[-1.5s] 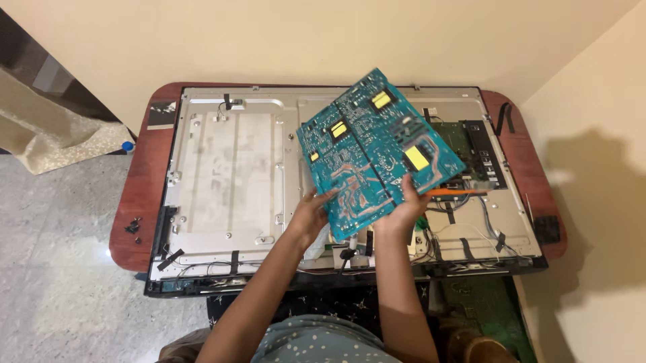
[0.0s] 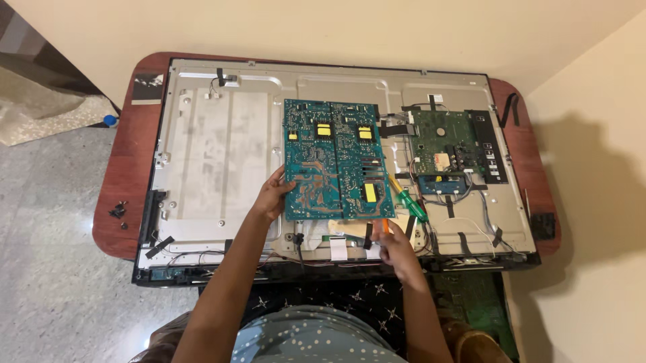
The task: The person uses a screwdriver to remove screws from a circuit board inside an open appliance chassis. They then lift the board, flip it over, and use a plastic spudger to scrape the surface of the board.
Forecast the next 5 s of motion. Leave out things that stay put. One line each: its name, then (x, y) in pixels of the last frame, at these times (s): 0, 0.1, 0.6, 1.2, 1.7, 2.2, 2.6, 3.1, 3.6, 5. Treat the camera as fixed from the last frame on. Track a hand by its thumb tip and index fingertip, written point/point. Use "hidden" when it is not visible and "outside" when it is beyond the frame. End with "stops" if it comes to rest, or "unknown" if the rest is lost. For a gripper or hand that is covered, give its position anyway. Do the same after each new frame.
orange plastic brush tool: (385, 228) (387, 231) (420, 215) (337, 209) (318, 218) (337, 230) (322, 218) (325, 181) (324, 152) (320, 122)
left hand: (294, 184)/(294, 163) (295, 186)/(293, 164) (294, 185)/(292, 165) (290, 188)/(290, 188) (287, 190)/(289, 191) (286, 190)/(287, 191) (285, 189)/(286, 189) (286, 190)/(287, 191) stops
right hand: (382, 233)/(378, 224) (386, 236)/(388, 224) (437, 241)/(433, 223) (352, 229)/(346, 210) (342, 233)/(331, 221) (361, 251)/(352, 237) (343, 237)/(335, 222) (343, 194)/(337, 191) (343, 169)/(335, 166) (334, 139)/(328, 131)

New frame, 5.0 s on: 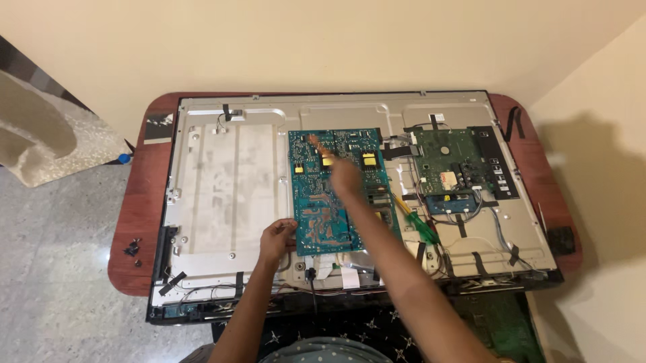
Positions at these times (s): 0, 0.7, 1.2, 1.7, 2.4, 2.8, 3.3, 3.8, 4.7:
orange plastic brush tool: (322, 150) (313, 160) (340, 148) (336, 153) (356, 169) (375, 174) (378, 176) (381, 204) (306, 224)
right hand: (337, 166)/(330, 158) (335, 179)/(325, 166) (351, 162)/(346, 154) (349, 166)/(342, 160) (377, 185)/(365, 170) (387, 193)/(380, 178) (392, 198)/(382, 185) (394, 227)/(384, 203) (334, 241)/(319, 227)

